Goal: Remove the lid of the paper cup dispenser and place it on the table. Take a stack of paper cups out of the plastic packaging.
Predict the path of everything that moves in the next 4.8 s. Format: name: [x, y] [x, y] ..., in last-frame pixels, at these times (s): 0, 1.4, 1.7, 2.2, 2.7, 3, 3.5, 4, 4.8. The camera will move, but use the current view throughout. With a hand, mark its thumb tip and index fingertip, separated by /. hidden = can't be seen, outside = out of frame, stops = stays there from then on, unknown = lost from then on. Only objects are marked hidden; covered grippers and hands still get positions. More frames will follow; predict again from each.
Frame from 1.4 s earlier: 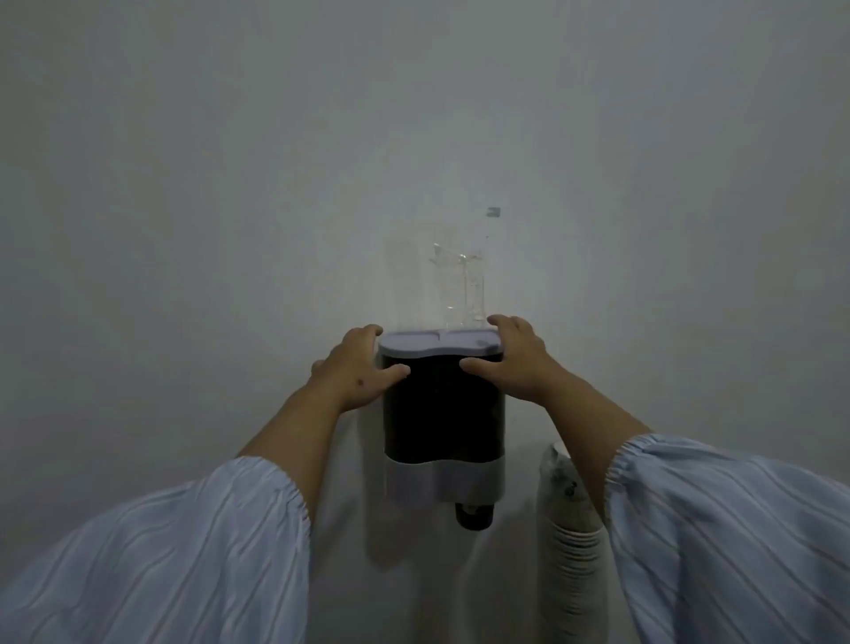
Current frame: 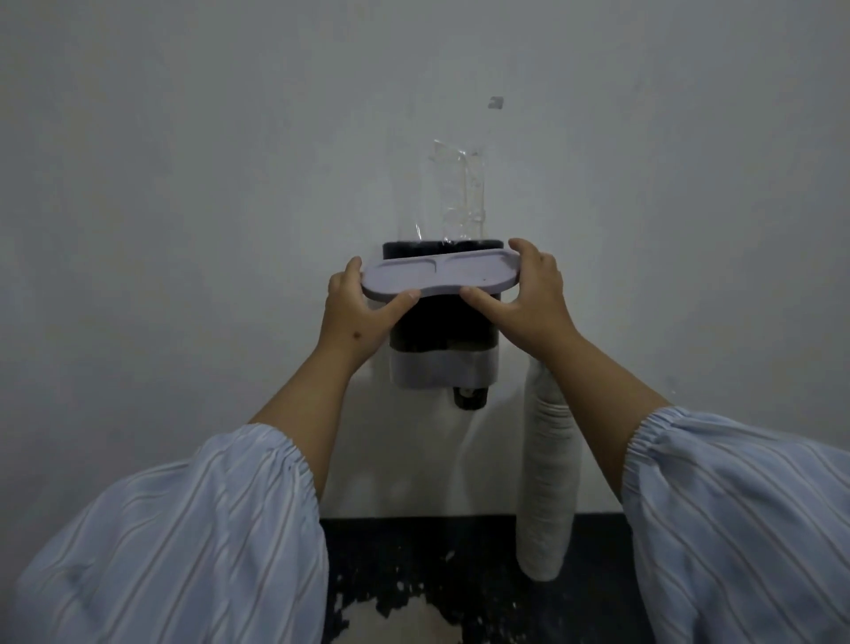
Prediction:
lavender dispenser lid: [440, 272] outside outside outside outside stops
clear plastic cup sleeve: [549, 465] [549, 465] [549, 465] [549, 465] [549, 465] [549, 465] [549, 465] [549, 439] [582, 512]
stack of paper cups: [543, 524] [543, 524] [543, 524] [543, 524] [543, 524] [543, 524] [543, 524] [545, 498] [566, 613]
stack of paper cups: [551, 405] [551, 405] [551, 405] [551, 405] [551, 405] [551, 405] [551, 405] [552, 379] [595, 421]
left hand: [417, 290]/[357, 257] outside outside outside [373, 602]/[352, 560] [471, 540]/[449, 494] [545, 506]/[518, 453] [554, 506]/[531, 451] [580, 524]/[559, 465]
right hand: [463, 288]/[507, 241] outside outside outside [419, 622]/[450, 544] [499, 562]/[530, 499] [543, 502]/[582, 443] [540, 491]/[563, 443] [584, 485]/[594, 461]

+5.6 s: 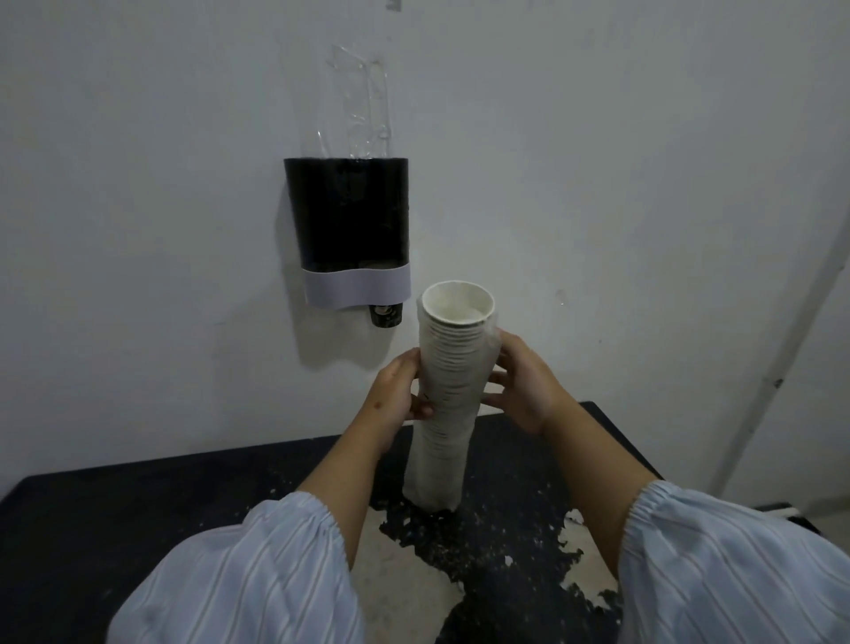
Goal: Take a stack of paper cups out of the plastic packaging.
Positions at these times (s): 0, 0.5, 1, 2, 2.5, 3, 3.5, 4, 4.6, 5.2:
clear plastic cup sleeve: [448, 405] [447, 412] [446, 410] [446, 425] [442, 441] [442, 469] [443, 470] [442, 482] [444, 477] [442, 490]
stack of paper cups: [456, 348] [450, 339] [447, 338] [444, 338] stops
stack of paper cups: [438, 458] [447, 465] [448, 450] [450, 443] [445, 443] [445, 432] [445, 431] [443, 424] [445, 420] [445, 431]
left hand: [421, 346]/[440, 353] [477, 320]/[439, 290] [476, 347]/[437, 309] [471, 349]/[426, 298] [461, 392]/[433, 361] [464, 432]/[431, 394] [452, 425]/[432, 385] [458, 451]/[432, 414] [454, 441]/[426, 401] [448, 483]/[432, 441]
right hand: [487, 328]/[464, 336] [430, 359]/[458, 297] [430, 378]/[455, 329] [432, 399]/[463, 323] [433, 417]/[446, 376] [435, 449]/[448, 401] [429, 433]/[450, 382] [433, 459]/[449, 414] [436, 469]/[464, 404] [434, 481]/[445, 432]

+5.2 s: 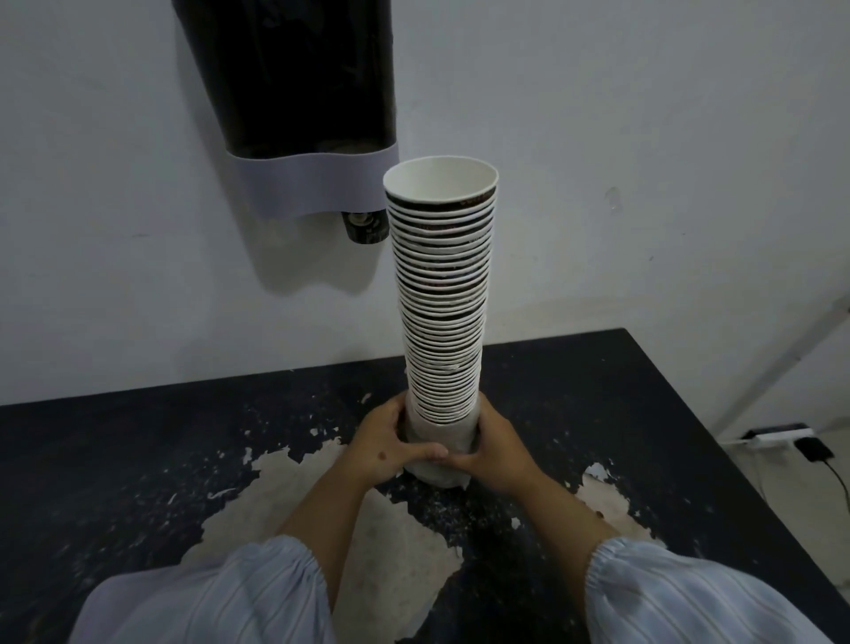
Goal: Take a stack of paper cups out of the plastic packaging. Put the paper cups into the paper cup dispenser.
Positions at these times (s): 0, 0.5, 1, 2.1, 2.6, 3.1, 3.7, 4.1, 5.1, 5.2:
clear plastic cup sleeve: [441, 449] [441, 481] [441, 477] [435, 486] [446, 502] [450, 494] [428, 503] [429, 509] [425, 502] [418, 494]
stack of paper cups: [442, 255] [443, 263] [438, 260] [442, 259] [437, 255] [455, 195] [492, 229] [516, 244] [518, 255] [518, 255]
stack of paper cups: [444, 405] [442, 420] [440, 416] [440, 420] [440, 419] [445, 380] [476, 390] [485, 403] [495, 436] [495, 436]
left hand: [448, 452]/[430, 393] [448, 497]/[433, 448] [460, 474]/[432, 408] [468, 494]/[414, 408] [449, 490]/[433, 446] [433, 465]/[439, 456] [427, 515]/[419, 477] [416, 541]/[420, 473] [427, 499]/[414, 486] [427, 501]/[414, 504]
right hand: [429, 449]/[446, 386] [435, 498]/[444, 438] [425, 473]/[447, 396] [425, 484]/[444, 407] [419, 479]/[446, 396] [423, 449]/[449, 374] [450, 445]/[488, 375] [453, 454]/[498, 386] [424, 516]/[433, 503] [431, 515]/[435, 501]

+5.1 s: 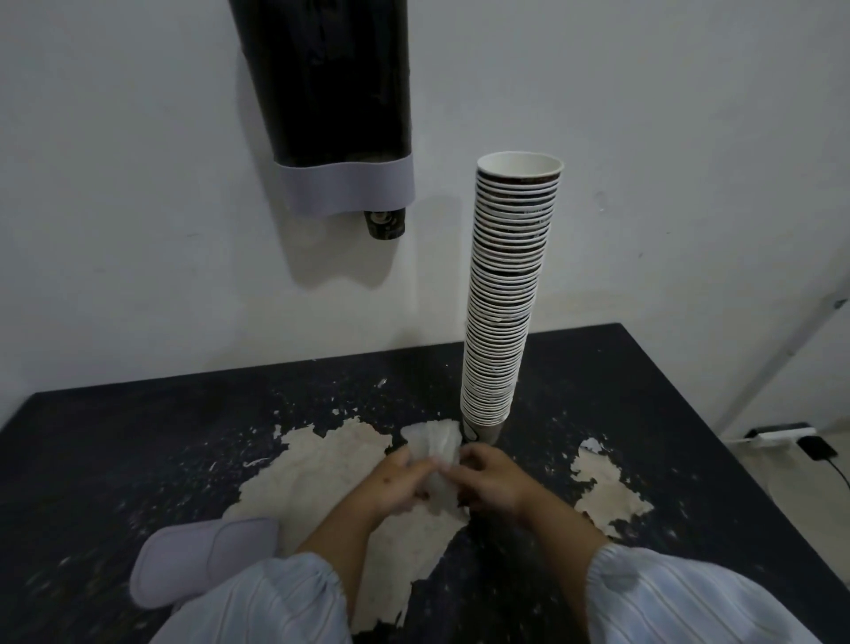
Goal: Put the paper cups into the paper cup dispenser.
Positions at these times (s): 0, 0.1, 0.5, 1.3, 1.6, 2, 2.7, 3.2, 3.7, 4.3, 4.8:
clear plastic cup sleeve: [436, 458] [430, 451] [415, 459] [388, 441] [384, 437] [386, 437] [437, 513] [435, 496] [443, 477] [439, 461] [467, 479]
left hand: [437, 453]/[426, 448] [438, 453]/[426, 462] [443, 473]/[412, 457] [295, 421]/[302, 416] [277, 428]/[276, 408] [261, 416]/[265, 403] [324, 399]/[335, 401] [368, 397]/[374, 395] [346, 372]/[335, 354] [294, 362]/[295, 349] [417, 420]/[414, 433]
right hand: [436, 466]/[443, 460] [441, 464]/[445, 456] [428, 476]/[436, 444] [484, 425]/[478, 429] [495, 422]/[488, 429] [523, 425]/[517, 432] [412, 440]/[431, 398] [412, 414]/[409, 420] [407, 408]/[406, 434] [414, 432]/[419, 424] [445, 432]/[447, 441]

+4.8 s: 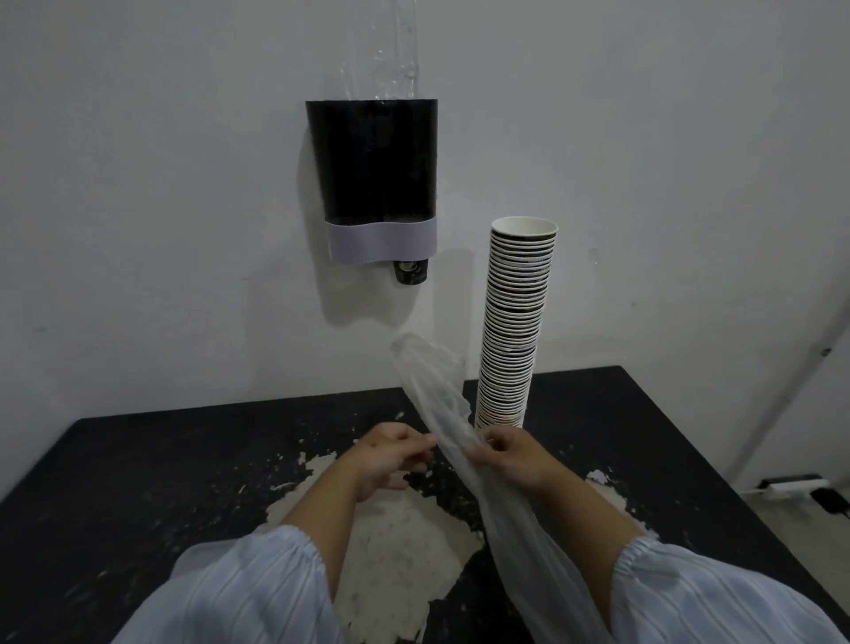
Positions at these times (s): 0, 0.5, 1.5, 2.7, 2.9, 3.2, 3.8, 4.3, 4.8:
clear plastic cup sleeve: [485, 478] [589, 533] [644, 517] [586, 460] stops
stack of paper cups: [518, 283] [518, 283] [518, 283] [517, 288] [516, 288] [519, 288] [510, 291] [510, 268] [515, 191]
stack of paper cups: [503, 394] [503, 394] [503, 394] [500, 418] [500, 419] [500, 420] [495, 424] [495, 416] [497, 400]
left hand: [438, 435]/[435, 448] [545, 524]/[547, 522] [578, 474]/[542, 439] [523, 369]/[473, 311] [521, 364]/[471, 306] [519, 363]/[472, 307] [513, 365]/[470, 311] [522, 346]/[493, 309] [518, 258]/[490, 213]
right hand: [462, 447]/[464, 456] [591, 527]/[586, 517] [607, 469]/[609, 448] [502, 356]/[527, 319] [502, 354]/[526, 315] [500, 356]/[522, 315] [494, 354]/[516, 310] [496, 325]/[520, 283] [492, 247]/[526, 191]

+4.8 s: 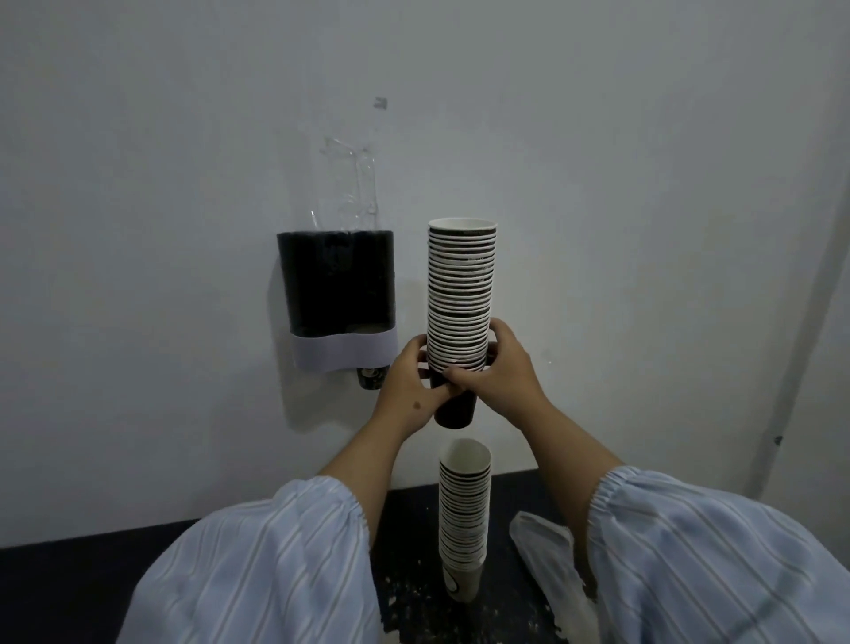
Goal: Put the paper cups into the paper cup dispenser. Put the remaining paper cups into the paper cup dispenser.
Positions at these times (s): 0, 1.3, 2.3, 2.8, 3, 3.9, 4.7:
stack of paper cups: [460, 319] [316, 114] [317, 320] stops
left hand: [466, 376]/[441, 335] [294, 141]/[291, 131] [300, 235]/[304, 231] [307, 245]/[306, 244] [304, 269]/[285, 240] [437, 488]/[415, 442] [475, 563]/[431, 505]
right hand: [442, 367]/[471, 317] [290, 164]/[324, 109] [311, 230]/[314, 235] [315, 249]/[319, 244] [325, 271]/[320, 235] [436, 460]/[469, 404] [450, 549]/[472, 486]

